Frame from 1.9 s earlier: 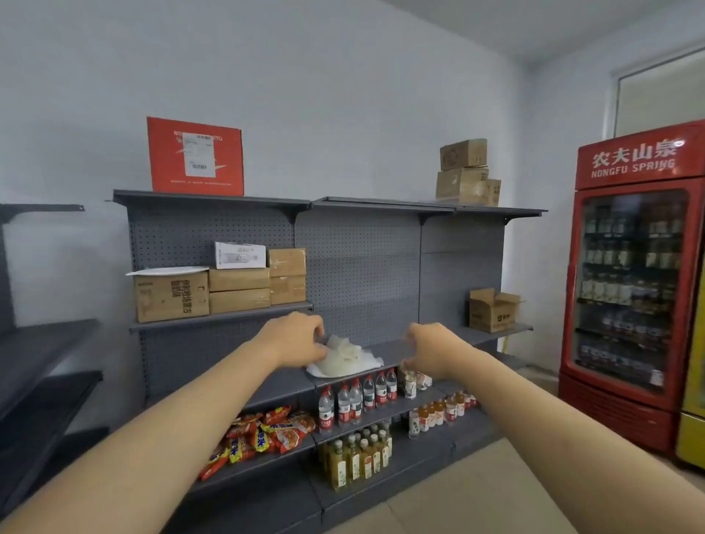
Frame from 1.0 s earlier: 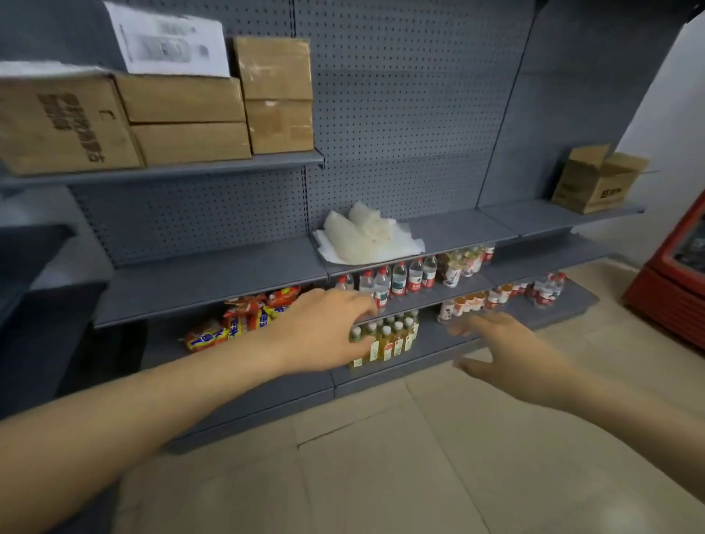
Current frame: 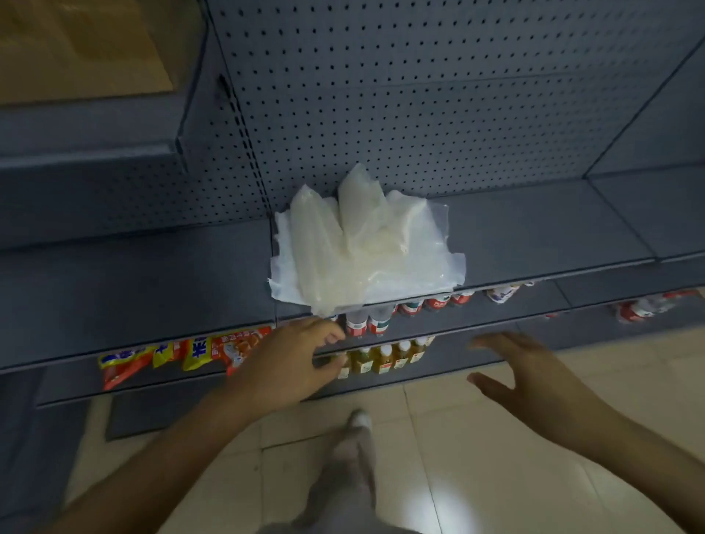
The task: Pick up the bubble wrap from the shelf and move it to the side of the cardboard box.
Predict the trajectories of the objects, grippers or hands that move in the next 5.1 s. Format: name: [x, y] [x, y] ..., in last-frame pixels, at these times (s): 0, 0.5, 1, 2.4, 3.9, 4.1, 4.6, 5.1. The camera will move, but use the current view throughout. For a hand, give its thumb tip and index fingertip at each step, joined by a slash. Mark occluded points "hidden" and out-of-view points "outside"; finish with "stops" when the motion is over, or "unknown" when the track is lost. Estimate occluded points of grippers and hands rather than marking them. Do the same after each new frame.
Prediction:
stack of white bubble wrap sheets: [372, 259] [372, 259] [367, 256] [379, 256] outside outside outside outside
yellowish bubble wrap sheet: [367, 215] [367, 215] [366, 219] [389, 221] outside outside outside outside
yellowish bubble wrap sheet: [319, 251] [319, 251] [318, 252] [341, 249] outside outside outside outside
left hand: [346, 357]/[348, 337] [328, 255]/[331, 253] [304, 227]/[297, 249] [327, 226]/[326, 230] outside outside outside outside
right hand: [474, 388]/[468, 353] [450, 266]/[452, 255] [434, 220]/[441, 231] [434, 228]/[432, 230] outside outside outside outside

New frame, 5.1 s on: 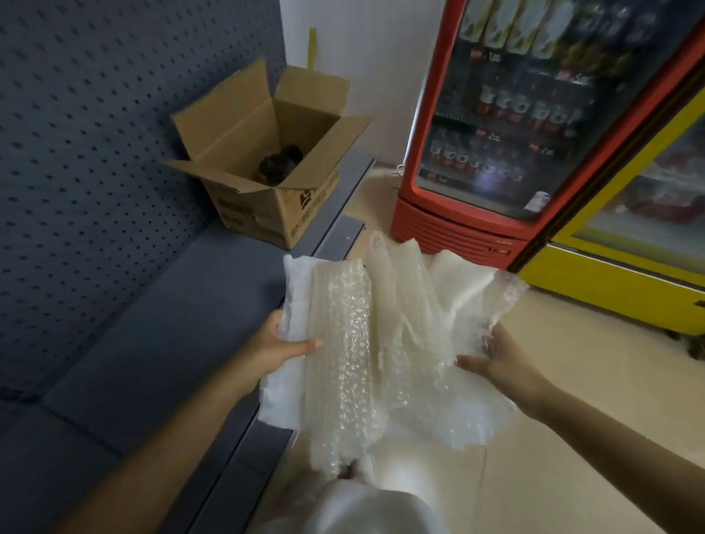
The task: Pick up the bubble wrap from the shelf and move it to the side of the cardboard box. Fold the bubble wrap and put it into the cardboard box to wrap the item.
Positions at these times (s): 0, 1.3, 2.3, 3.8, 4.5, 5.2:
stack of white bubble wrap sheets: [388, 355] [220, 300] [222, 307] stops
yellowish bubble wrap sheet: [410, 314] [203, 262] [187, 267] [146, 174] [30, 156] [108, 164]
yellowish bubble wrap sheet: [342, 358] [200, 328] [164, 316] stops
left hand: [323, 342]/[310, 317] [168, 321]/[149, 342] [161, 328]/[131, 325] [87, 254]/[91, 240] [88, 208]/[88, 209] [108, 185]/[78, 183]
right hand: [453, 360]/[462, 318] [244, 254]/[238, 243] [194, 257]/[189, 228] [210, 87]/[211, 70] [124, 230]/[58, 194] [153, 166]/[142, 128]

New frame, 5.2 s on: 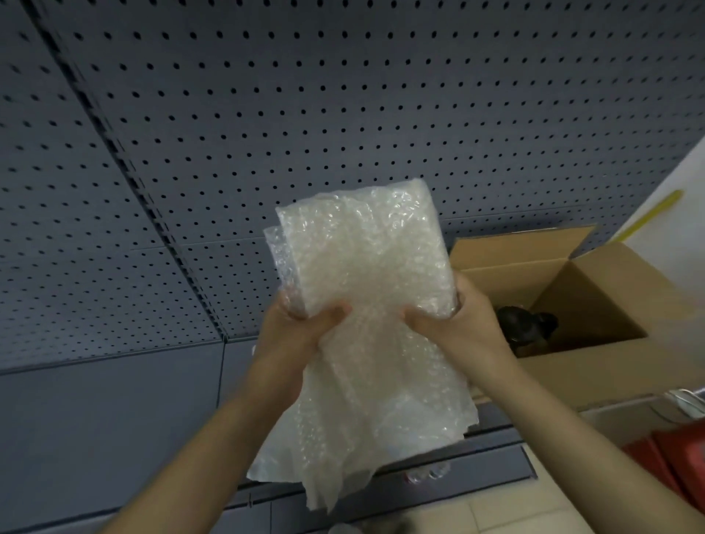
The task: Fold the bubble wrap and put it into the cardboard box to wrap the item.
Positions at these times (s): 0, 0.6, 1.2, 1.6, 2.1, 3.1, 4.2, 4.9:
yellowish bubble wrap sheet: [366, 286] [545, 232] [610, 276] [556, 326] [548, 351] [537, 349] [531, 348] [531, 348]
yellowish bubble wrap sheet: [328, 451] [328, 451] [328, 451] [328, 451] [328, 451] [328, 451] [316, 404] [279, 356]
left hand: [351, 305]/[339, 281] [560, 261]/[520, 255] [605, 308]/[592, 265] [538, 337]/[545, 315] [519, 350]/[517, 349] [505, 342]/[506, 324] [318, 396]/[280, 381] [236, 368]/[252, 359]
right hand: [395, 309]/[413, 278] [502, 332]/[561, 249] [629, 282]/[602, 255] [576, 324]/[541, 307] [575, 341]/[549, 341] [566, 334]/[539, 330] [348, 394]/[337, 403] [329, 326]/[324, 325]

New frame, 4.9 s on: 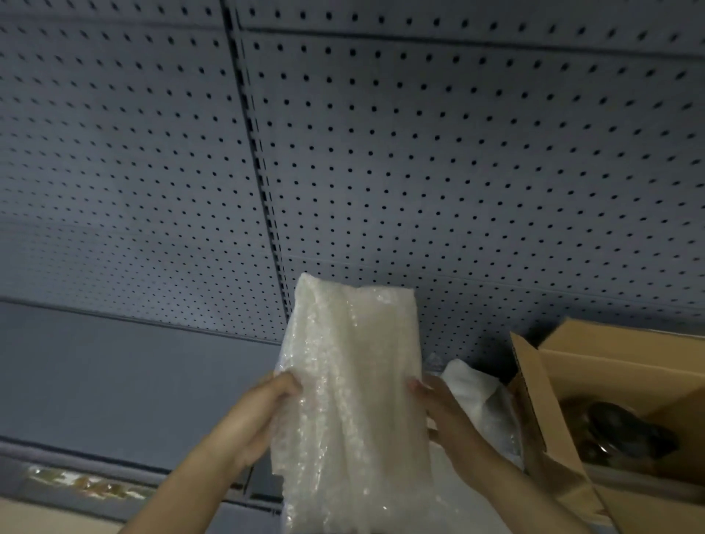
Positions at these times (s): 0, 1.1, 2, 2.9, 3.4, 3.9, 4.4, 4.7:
yellowish bubble wrap sheet: [352, 396] [681, 346] outside [704, 364] [655, 362] [614, 371] [604, 382] [632, 395]
left hand: [308, 392]/[324, 387] [655, 367]/[647, 340] outside outside/[689, 343] outside [668, 452]/[646, 418] [652, 466]/[643, 409] [622, 400]/[626, 365]
right hand: [405, 378]/[398, 373] outside outside outside outside/[697, 351] [668, 379]/[643, 365] [642, 385]/[622, 370] [652, 393]/[617, 367]

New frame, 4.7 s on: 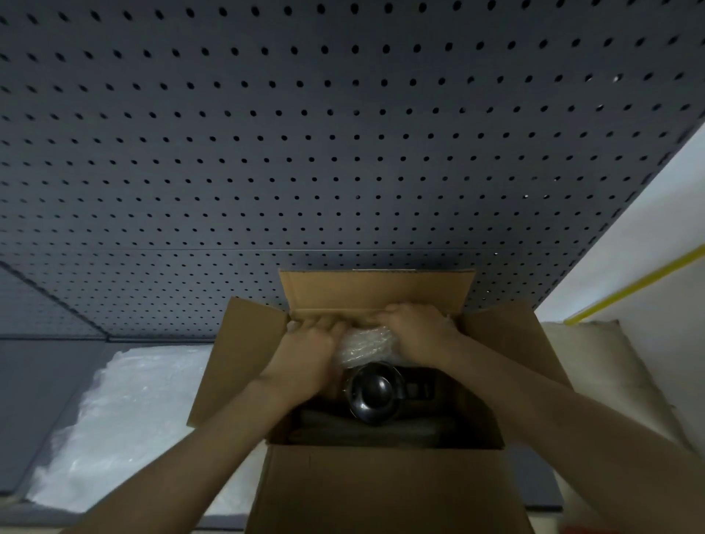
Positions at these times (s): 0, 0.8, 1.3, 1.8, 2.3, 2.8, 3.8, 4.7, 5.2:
yellowish bubble wrap sheet: [366, 345] [365, 352] [368, 355] [344, 360] [296, 366] stops
small clear bubble wrap sheet: hidden hidden hidden hidden [172, 436] [172, 436] [147, 452] [135, 443] [131, 459]
left hand: [343, 354]/[357, 316] [331, 344]/[335, 350] [329, 351]/[336, 351] [287, 342]/[307, 328] [131, 347]/[151, 332] [98, 415]/[120, 394] [98, 441]/[114, 425] [70, 494]/[93, 473] [104, 426]/[113, 377]
right hand: [390, 340]/[365, 317] [402, 347]/[397, 346] [409, 350]/[395, 349] [392, 350]/[392, 349] [184, 324]/[178, 321] [143, 416]/[153, 399] [178, 395]/[192, 407] [140, 435]/[196, 416] [148, 437]/[157, 423]

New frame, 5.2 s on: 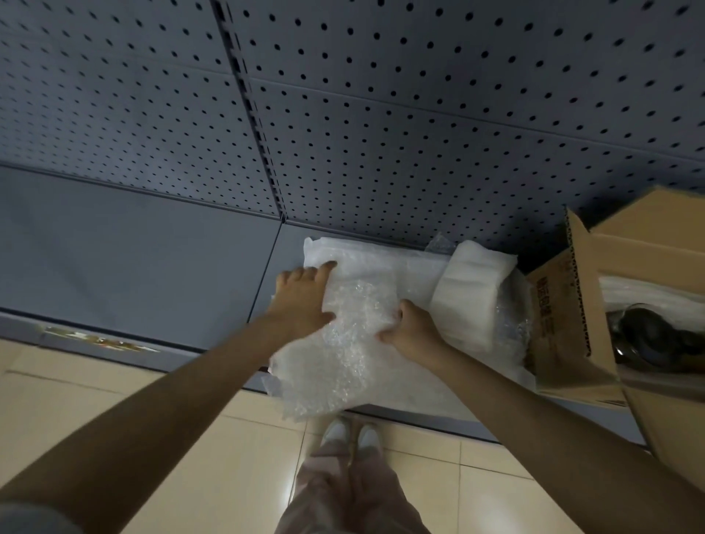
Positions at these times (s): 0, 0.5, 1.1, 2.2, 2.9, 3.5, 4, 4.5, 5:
small clear bubble wrap sheet: [336, 347] [341, 313] [318, 328] [361, 265] [378, 286] [391, 290] [415, 256] [698, 282] outside
left hand: [335, 314]/[334, 265] [326, 300]/[331, 294] [287, 312]/[292, 324] [361, 280]/[361, 274] [356, 297]/[376, 261] [379, 276]/[367, 274] [425, 271]/[420, 227] outside outside
right hand: [377, 333]/[394, 323] [412, 298]/[433, 282] [362, 315]/[342, 320] [352, 321]/[378, 267] [406, 290]/[406, 250] [439, 297]/[425, 297] [429, 291]/[464, 254] outside outside

